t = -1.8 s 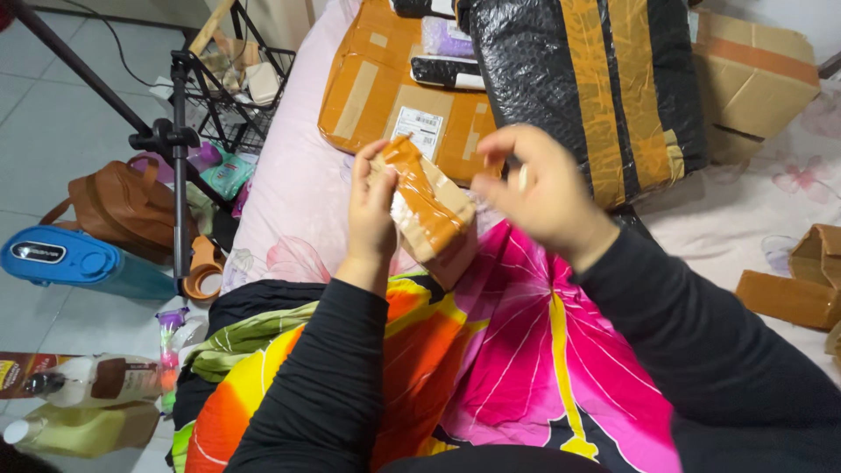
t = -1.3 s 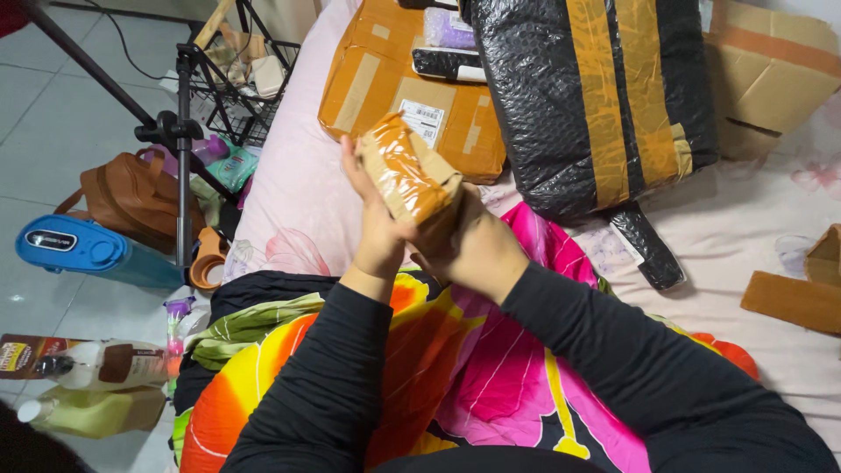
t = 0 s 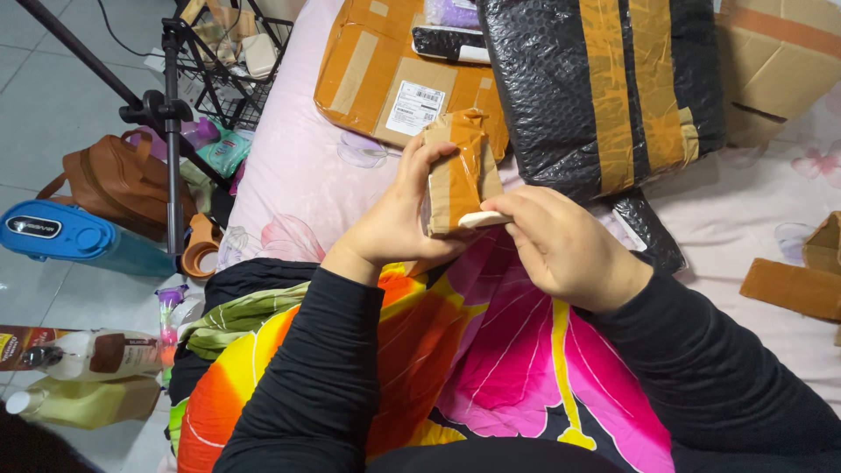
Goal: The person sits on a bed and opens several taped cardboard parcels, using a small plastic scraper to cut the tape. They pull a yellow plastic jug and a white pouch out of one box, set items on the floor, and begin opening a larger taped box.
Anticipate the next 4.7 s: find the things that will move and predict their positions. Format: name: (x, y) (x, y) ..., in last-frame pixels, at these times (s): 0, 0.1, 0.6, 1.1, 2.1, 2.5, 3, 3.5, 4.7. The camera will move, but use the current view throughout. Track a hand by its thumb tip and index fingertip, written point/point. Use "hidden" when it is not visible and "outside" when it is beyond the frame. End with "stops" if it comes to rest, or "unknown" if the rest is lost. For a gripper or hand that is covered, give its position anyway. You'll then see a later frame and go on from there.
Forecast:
small taped cardboard box: (460, 187) (460, 186) (421, 174) (410, 165) (416, 163) (444, 159) (438, 162) (452, 167) (451, 201)
small white plastic cutter: (485, 219) (488, 218) (517, 196) (542, 169) (506, 158) (462, 172) (473, 155) (581, 116) (499, 152)
left hand: (460, 249)/(452, 144) (459, 253)/(452, 145) (428, 199)/(394, 109) (407, 160)/(361, 100) (434, 176)/(365, 99) (456, 192)/(405, 110) (449, 187)/(402, 110) (442, 205)/(434, 122) (443, 206)/(414, 117)
right hand: (515, 231)/(492, 201) (516, 231)/(498, 205) (523, 213)/(517, 194) (528, 187)/(522, 172) (504, 170)/(494, 160) (466, 186)/(461, 154) (488, 169)/(474, 139) (575, 121)/(571, 108) (496, 160)/(487, 145)

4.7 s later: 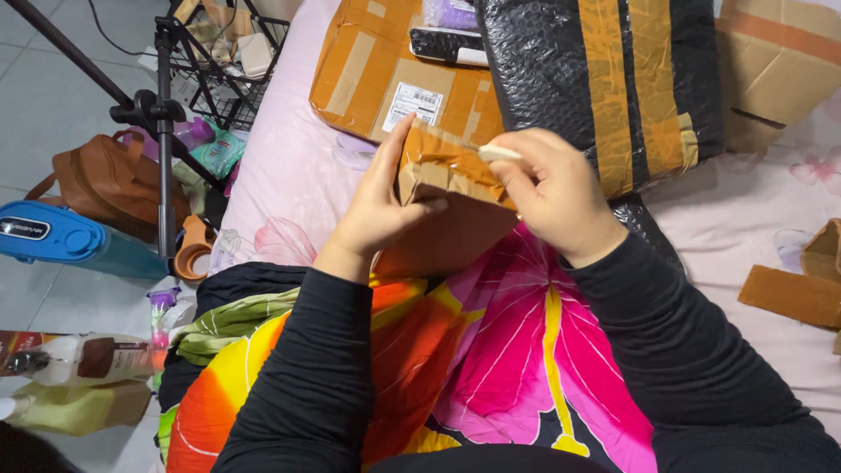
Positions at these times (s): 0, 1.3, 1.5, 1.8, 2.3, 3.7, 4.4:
small taped cardboard box: (449, 204) (438, 208) (435, 206) (430, 205) (421, 208) (452, 208) (443, 219)
small white plastic cutter: (499, 154) (568, 216) (550, 185) (510, 187) (489, 204) (539, 144) (500, 191)
left hand: (441, 209)/(412, 117) (420, 198)/(400, 134) (409, 196)/(390, 130) (400, 194)/(389, 128) (396, 198)/(392, 134) (420, 215)/(429, 161) (415, 220)/(402, 234)
right hand: (496, 162)/(487, 146) (563, 216)/(577, 218) (553, 194)/(546, 189) (520, 196)/(510, 181) (516, 215)/(492, 191) (510, 145)/(514, 147) (473, 221)/(461, 167)

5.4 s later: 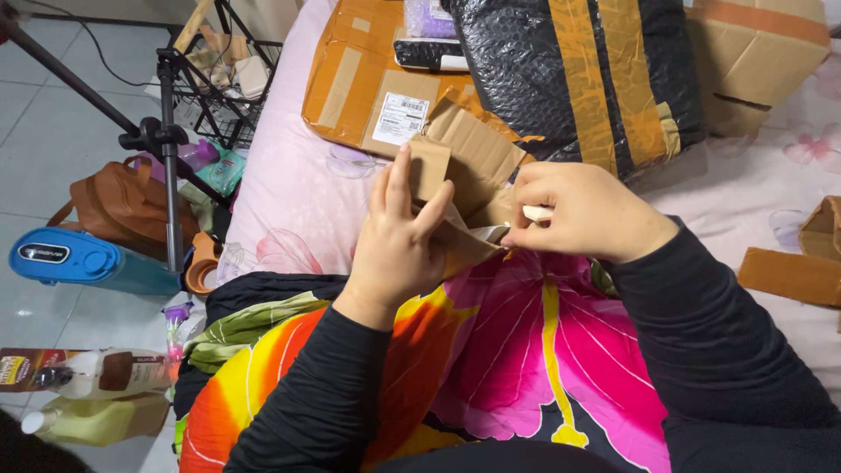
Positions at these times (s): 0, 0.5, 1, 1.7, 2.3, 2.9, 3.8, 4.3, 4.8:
small taped cardboard box: (463, 191) (436, 187) (403, 189) (439, 177) (447, 206) (407, 200) (389, 177) (334, 190) (334, 190)
small white plastic cutter: (536, 213) (532, 207) hidden hidden hidden hidden (454, 223) stops
white lemon hand soap pouch: (489, 234) (489, 234) (489, 234) (489, 234) (476, 177) (462, 113) (559, 73) (448, 202) (360, 137)
left hand: (433, 238)/(449, 186) (408, 194)/(377, 150) (345, 164)/(324, 152) (423, 158)/(384, 148) (422, 191)/(413, 184) (367, 179)/(362, 173) (351, 164)/(304, 148) (437, 254)/(469, 220) (372, 178)/(384, 145)
right hand: (510, 244)/(524, 228) (506, 210)/(516, 214) (472, 215)/(466, 203) (484, 136)/(485, 137) (447, 200)/(435, 175) (488, 95)/(481, 99) (668, 39)/(653, 34) (477, 89)/(468, 98) (403, 159)/(389, 138)

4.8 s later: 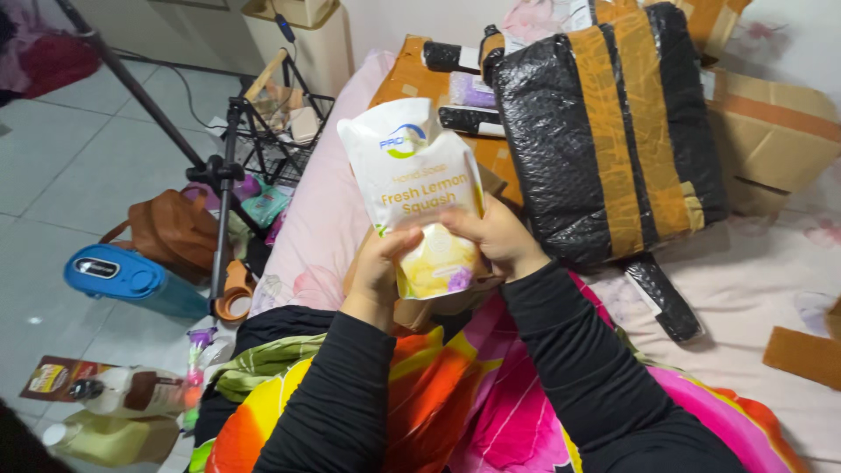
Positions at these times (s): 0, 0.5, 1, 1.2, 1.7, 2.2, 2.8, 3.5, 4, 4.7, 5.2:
small taped cardboard box: (414, 296) (414, 296) (414, 296) (414, 296) (414, 296) (414, 296) (414, 296) (414, 296) (414, 296) (414, 296) (406, 230)
white lemon hand soap pouch: (418, 197) (476, 220) (460, 214) (442, 200) (421, 188) (376, 191) (276, 259) (144, 469) (158, 439) (130, 452) (130, 452)
left hand: (415, 232)/(427, 201) (429, 219)/(458, 210) (412, 214)/(439, 203) (397, 207)/(423, 192) (377, 219)/(439, 195) (367, 227)/(409, 199) (178, 306)/(112, 261) outside (72, 472)/(48, 459) (310, 253)/(269, 205) (380, 242)/(348, 244)
right hand: (447, 217)/(433, 195) (515, 164)/(490, 157) (508, 180)/(481, 170) (483, 192)/(453, 194) (411, 265)/(410, 208) (358, 312)/(346, 256) (256, 304)/(246, 301) (128, 457)/(131, 453) (130, 431)/(107, 416) (400, 237)/(393, 210) (461, 283)/(454, 273)

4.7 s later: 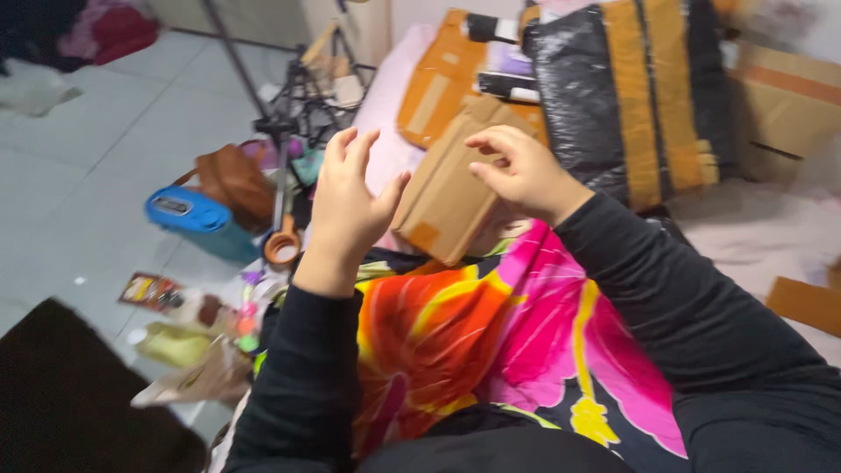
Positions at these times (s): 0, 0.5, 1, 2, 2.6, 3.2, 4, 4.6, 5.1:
small taped cardboard box: (457, 184) (465, 182) (490, 133) (497, 176) (485, 173) (477, 186) (471, 190) (472, 191) (463, 203)
small white plastic cutter: hidden hidden hidden (587, 150) (593, 142) (566, 161) (548, 170) (548, 172) (542, 180)
left hand: (403, 179)/(372, 135) (442, 191)/(408, 196) (448, 166)/(451, 154) (496, 206)/(456, 133) (516, 206)/(466, 135) (511, 218)/(480, 155) (511, 226)/(486, 158) (512, 224)/(492, 162) (509, 223)/(490, 171)
right hand: (477, 172)/(470, 150) (510, 235)/(504, 226) (516, 202)/(527, 142) (588, 152)/(583, 121) (608, 141)/(608, 124) (569, 164)/(574, 150) (538, 170)/(539, 169) (542, 170)/(548, 166) (537, 178)/(545, 175)

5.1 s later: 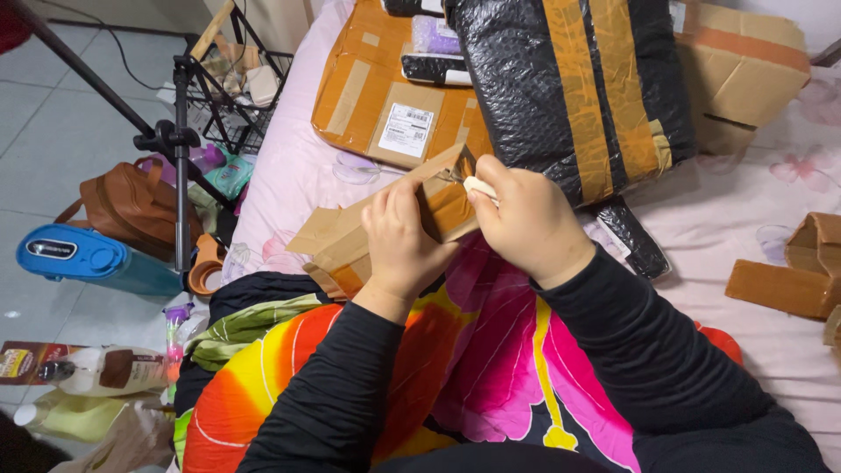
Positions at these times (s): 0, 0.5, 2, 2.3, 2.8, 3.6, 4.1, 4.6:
small taped cardboard box: (394, 221) (393, 222) (447, 232) (450, 239) (376, 203) (416, 213) (424, 225) (432, 209)
small white plastic cutter: (481, 191) (494, 208) (442, 200) (468, 214) (562, 162) (463, 204) (513, 153) (503, 148)
left hand: (452, 237)/(421, 179) (459, 245)/(431, 186) (451, 248)/(429, 171) (436, 244)/(424, 182) (281, 202)/(304, 152) (353, 195)/(373, 153) (369, 208)/(383, 166) (384, 174)/(352, 140)
right hand: (474, 189)/(484, 183) (491, 209)/(498, 205) (454, 212)/(453, 200) (476, 226)/(473, 215) (540, 179)/(542, 162) (492, 218)/(470, 200) (545, 148)/(529, 146) (507, 155)/(505, 151)

